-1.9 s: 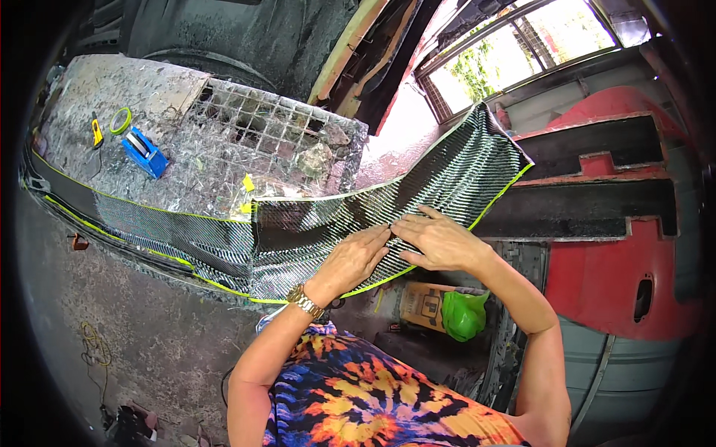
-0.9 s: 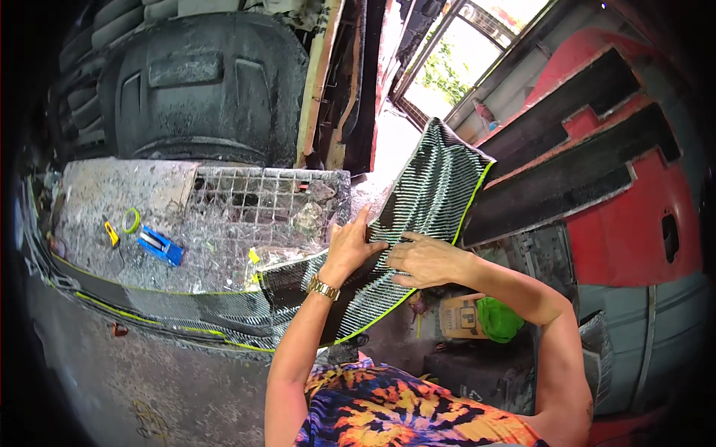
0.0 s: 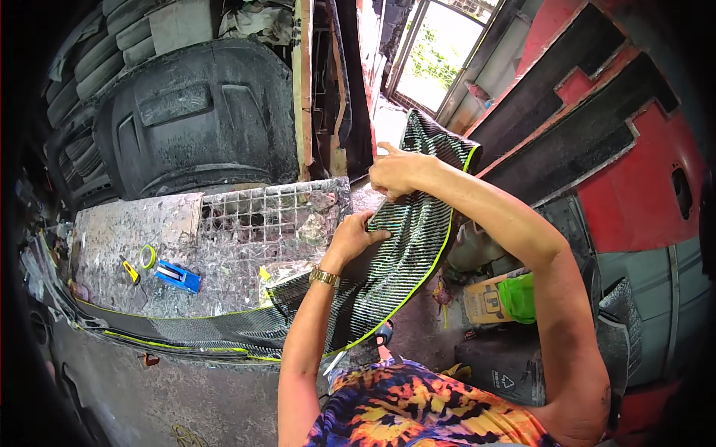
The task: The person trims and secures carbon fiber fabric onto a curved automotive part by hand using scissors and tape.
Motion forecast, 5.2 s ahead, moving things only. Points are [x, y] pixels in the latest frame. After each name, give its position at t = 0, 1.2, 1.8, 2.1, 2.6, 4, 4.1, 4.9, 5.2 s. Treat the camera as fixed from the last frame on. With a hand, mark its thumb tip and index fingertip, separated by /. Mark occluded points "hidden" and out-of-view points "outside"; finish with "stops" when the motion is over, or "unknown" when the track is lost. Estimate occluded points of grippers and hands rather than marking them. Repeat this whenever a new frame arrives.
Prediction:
carbon fiber fabric sheet with yellow-taped edge: [397, 240] [395, 222] [389, 224] [397, 236] [396, 230] [379, 258] [378, 257] [377, 252] [376, 251]
left hand: [387, 234]/[380, 222] [404, 199]/[399, 189] [412, 162]/[402, 157] [383, 254]/[389, 230] [380, 276]/[398, 251] [371, 299]/[374, 286] [371, 299]/[374, 286] [380, 290]/[377, 283] [378, 292]/[373, 284]
right hand: [394, 200]/[384, 193] [386, 290]/[397, 266] [389, 289]/[400, 267] [394, 289]/[402, 266] [402, 270]/[408, 250] [404, 278]/[397, 269] [403, 279]/[396, 270] [390, 286]/[388, 278] [388, 287]/[383, 276]

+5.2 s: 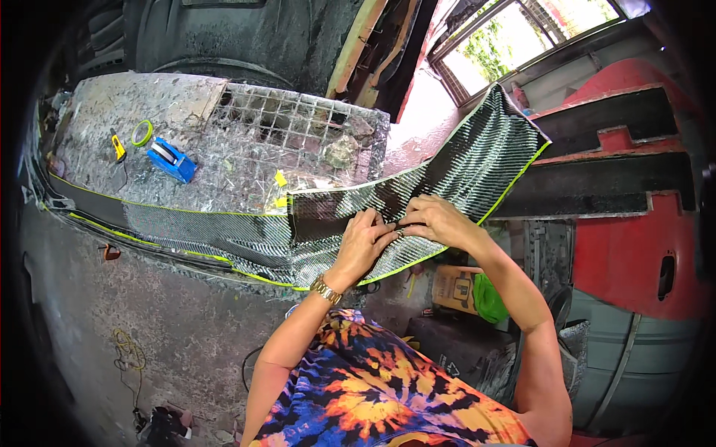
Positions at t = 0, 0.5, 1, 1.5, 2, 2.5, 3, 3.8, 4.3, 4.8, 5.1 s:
carbon fiber fabric sheet with yellow-taped edge: [412, 194] [413, 198] [415, 212] [415, 212] [415, 216] [421, 201] [420, 194] [409, 198] [418, 202] [411, 209] [483, 162]
left hand: [395, 237]/[392, 227] [310, 292]/[304, 300] [329, 332]/[325, 334] [327, 326]/[322, 340] [303, 293]/[304, 274] [301, 253]/[300, 246] [295, 244]/[293, 239] [295, 274]/[294, 266] [289, 251]/[289, 244] [290, 278]/[295, 265] [357, 275]/[361, 248]
right hand: [408, 235]/[404, 223] [408, 232]/[407, 223] [434, 287]/[421, 270] [388, 345]/[372, 329] [356, 285]/[352, 257] [352, 241]/[353, 233] [348, 229]/[363, 222] [376, 248]/[363, 224] [448, 305]/[425, 271] [403, 332]/[387, 312] [365, 289]/[359, 267]

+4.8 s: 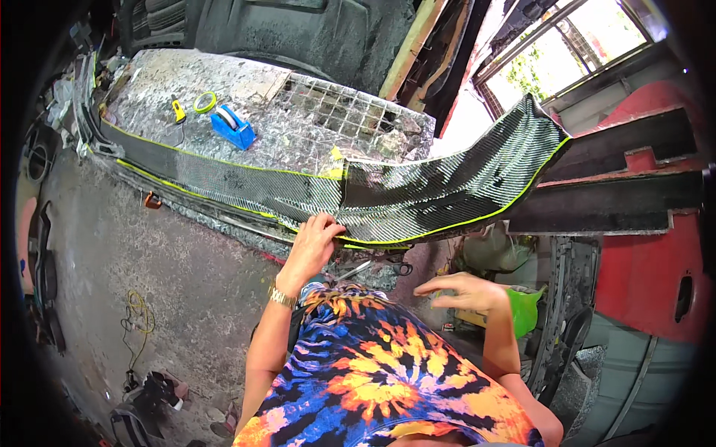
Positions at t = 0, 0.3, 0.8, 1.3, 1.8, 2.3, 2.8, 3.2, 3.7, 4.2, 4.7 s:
carbon fiber fabric sheet with yellow-taped edge: [453, 190] [520, 154] stops
large black-handled scissors: [371, 265] [371, 265] [378, 261] [397, 269] [466, 283] [504, 225] [548, 122] [552, 76] [520, 82] [494, 83] [505, 86]
left hand: [333, 243]/[340, 230] [400, 239]/[406, 217] [487, 183]/[483, 165] [515, 112]/[507, 107] [549, 159]/[542, 134] [489, 251]/[484, 240] [457, 211]/[450, 205] [445, 209]/[439, 208] [467, 189]/[457, 187] [497, 222]/[493, 235] [526, 199]/[515, 223]
right hand: [434, 305]/[420, 287] [398, 275]/[396, 252] [381, 264]/[374, 245] [395, 273]/[389, 259] [443, 286]/[444, 285] [473, 228]/[474, 233] [524, 141]/[509, 133] [546, 102]/[512, 99] [516, 88]/[501, 92] [490, 82]/[464, 84] [492, 89]/[472, 94]

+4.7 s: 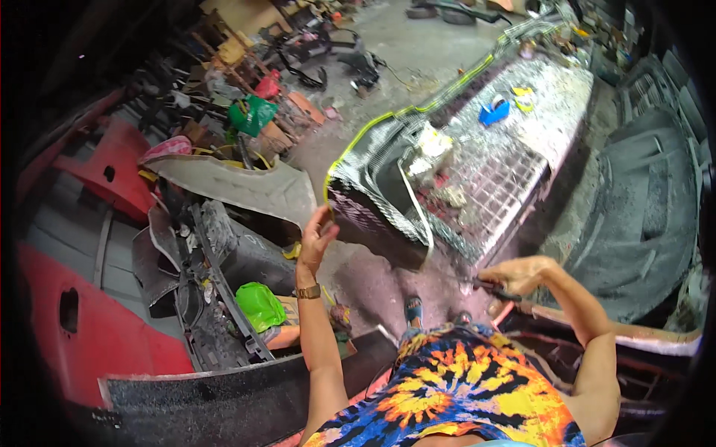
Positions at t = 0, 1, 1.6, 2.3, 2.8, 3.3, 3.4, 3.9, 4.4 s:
carbon fiber fabric sheet with yellow-taped edge: [364, 190] [375, 211] [377, 205] [393, 200] [395, 201] [396, 207] [398, 207] [410, 202] [417, 197]
large black-handled scissors: [475, 283] [451, 279] [448, 279] [438, 270] [462, 259] [466, 252] [460, 252] [433, 240] [418, 224]
left hand: [337, 228]/[329, 205] [347, 232]/[353, 223] [348, 234]/[355, 223] [358, 232]/[368, 221] [358, 230]/[370, 230] [350, 230]/[364, 233] [350, 230]/[364, 232] [359, 232]/[373, 232] [358, 231]/[375, 230]
right hand: [489, 315]/[491, 292] [463, 315]/[475, 302] [460, 318]/[472, 306] [444, 309]/[460, 303] [469, 294]/[501, 292] [479, 292]/[512, 286] [471, 290]/[506, 284] [429, 263]/[454, 264] [425, 252]/[449, 255]

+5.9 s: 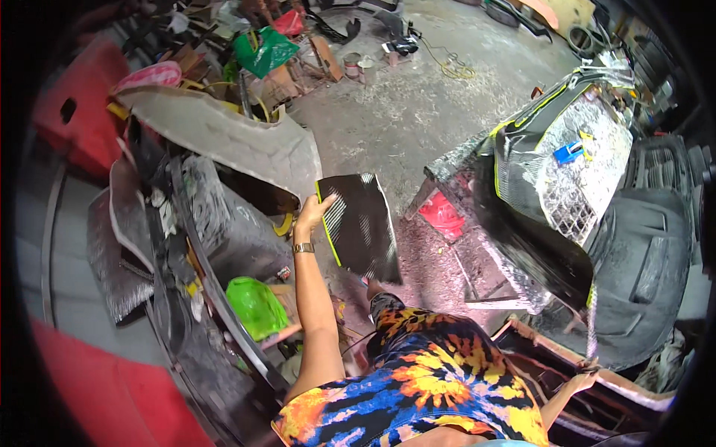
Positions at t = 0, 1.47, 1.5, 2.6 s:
small carbon fiber fabric piece: [360, 227] [306, 94] [303, 92] [181, 50]
left hand: [333, 197]/[333, 203] [298, 101]/[300, 105] [295, 97]/[296, 101] [176, 41]/[175, 47]
right hand: [597, 356]/[590, 360] [416, 119]/[420, 125] [415, 118]/[418, 124] [382, 55]/[385, 56]

